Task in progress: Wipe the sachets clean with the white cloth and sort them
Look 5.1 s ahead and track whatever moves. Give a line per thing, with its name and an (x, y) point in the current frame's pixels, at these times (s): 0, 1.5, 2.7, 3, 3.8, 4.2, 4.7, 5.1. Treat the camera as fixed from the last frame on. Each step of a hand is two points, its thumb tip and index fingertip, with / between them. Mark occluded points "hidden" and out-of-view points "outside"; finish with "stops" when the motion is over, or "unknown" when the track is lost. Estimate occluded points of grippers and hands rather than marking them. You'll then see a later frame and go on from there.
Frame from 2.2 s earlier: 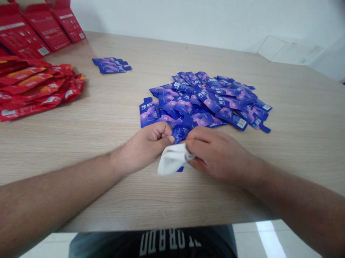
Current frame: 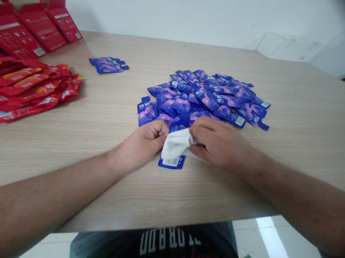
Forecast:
white cloth: (177, 143) (179, 140) (183, 133) (182, 134) (177, 146) (179, 139) (176, 148) (180, 138)

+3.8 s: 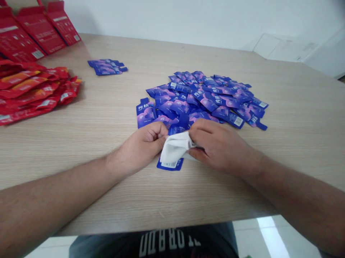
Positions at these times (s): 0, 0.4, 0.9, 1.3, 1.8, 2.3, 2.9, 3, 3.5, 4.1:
white cloth: (176, 147) (178, 140) (175, 149) (179, 138) (175, 147) (178, 138) (191, 124) (189, 127) (186, 131) (188, 127)
blue-purple sachet: (173, 150) (172, 155) (174, 145) (172, 154) (173, 149) (172, 154) (124, 91) (116, 80) (105, 61) (104, 63)
left hand: (173, 137)/(166, 142) (173, 137)/(166, 142) (172, 137)/(165, 142) (173, 137)/(166, 142) (173, 138)/(166, 142) (173, 138)/(165, 142) (120, 86)/(115, 90) (110, 77)/(108, 80) (100, 53)/(103, 53) (149, 109)/(138, 102)
right hand: (189, 145)/(190, 141) (188, 144)/(191, 139) (188, 146)/(190, 142) (188, 143)/(191, 139) (188, 144)/(190, 139) (190, 141)/(191, 137) (194, 127)/(200, 126) (193, 128)/(198, 128) (192, 132)/(195, 133) (192, 130)/(196, 128)

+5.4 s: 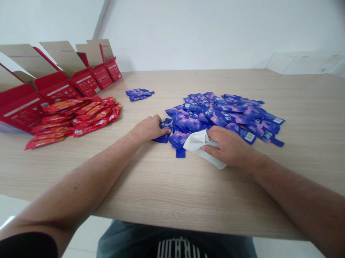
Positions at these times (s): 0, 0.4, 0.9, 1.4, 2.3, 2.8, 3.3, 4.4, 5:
white cloth: (199, 143) (199, 143) (199, 142) (207, 132) (206, 133) (186, 157) (189, 152) (193, 147) (186, 161)
blue-purple sachet: (163, 132) (160, 130) (158, 121) (194, 149) (191, 148) (190, 146) (187, 154) (188, 156) (190, 148)
left hand: (169, 130)/(160, 121) (164, 127)/(159, 124) (157, 116)/(153, 119) (192, 139)/(186, 144) (188, 138)/(182, 143) (191, 143)/(185, 144) stops
right hand: (202, 146)/(206, 143) (202, 147)/(205, 143) (203, 147)/(207, 144) (210, 135)/(213, 133) (208, 138)/(214, 136) (197, 158)/(199, 155) (200, 153)/(201, 150) (200, 151)/(204, 148) (199, 157)/(200, 153)

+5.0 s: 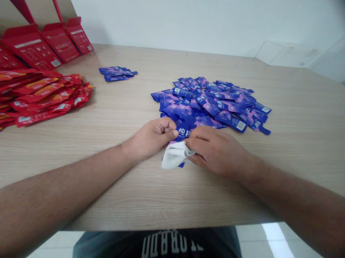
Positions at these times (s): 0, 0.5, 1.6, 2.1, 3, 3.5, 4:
white cloth: (175, 154) (184, 138) (183, 137) (184, 135) (180, 142) (185, 135) (175, 158)
blue-purple sachet: (180, 140) (178, 148) (177, 148) (178, 148) (177, 146) (177, 148) (177, 140)

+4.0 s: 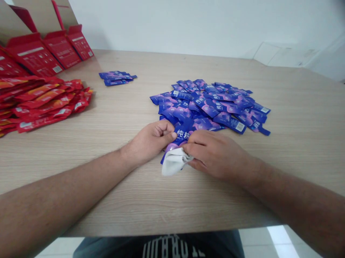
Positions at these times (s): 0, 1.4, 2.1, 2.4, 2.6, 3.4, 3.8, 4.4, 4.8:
white cloth: (175, 161) (186, 135) (187, 133) (189, 130) (186, 137) (192, 128) (187, 136) (182, 146) (174, 163)
blue-purple sachet: (177, 143) (181, 151) (181, 151) (181, 150) (180, 156) (182, 156) (181, 158) (180, 156) (181, 144)
left hand: (179, 135)/(172, 138) (184, 138)/(174, 141) (185, 141)/(176, 142) (184, 140)/(175, 141) (185, 144)/(177, 143) (185, 144)/(182, 146) (186, 146)/(183, 146) (185, 145)/(175, 143) (183, 137)/(174, 140)
right hand: (190, 155)/(190, 152) (193, 146)/(194, 141) (193, 144)/(196, 140) (194, 139)/(200, 137) (194, 140)/(201, 137) (195, 136)/(203, 135) (193, 140)/(200, 136) (192, 147)/(197, 144) (189, 157)/(189, 153)

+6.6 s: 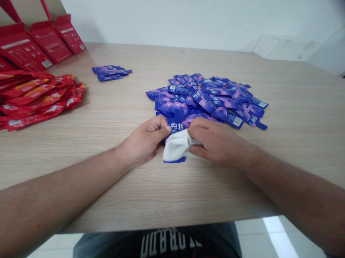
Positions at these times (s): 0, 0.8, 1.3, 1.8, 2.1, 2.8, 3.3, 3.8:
white cloth: (177, 145) (171, 148) (164, 167) (179, 135) (186, 122) (185, 125) (164, 175) (179, 146)
blue-purple sachet: (176, 135) (177, 135) (176, 137) (179, 148) (179, 150) (178, 148) (177, 139) (178, 139)
left hand: (176, 129)/(166, 132) (176, 130)/(167, 134) (177, 130)/(167, 134) (179, 134)/(169, 137) (181, 139)/(174, 139) (180, 136)/(173, 137) (178, 133)/(168, 136) (180, 132)/(169, 135)
right hand: (187, 145)/(190, 142) (183, 152)/(184, 146) (179, 159)/(177, 155) (185, 144)/(187, 139) (189, 133)/(195, 130) (186, 137)/(194, 133) (181, 166)/(180, 164) (189, 146)/(194, 142)

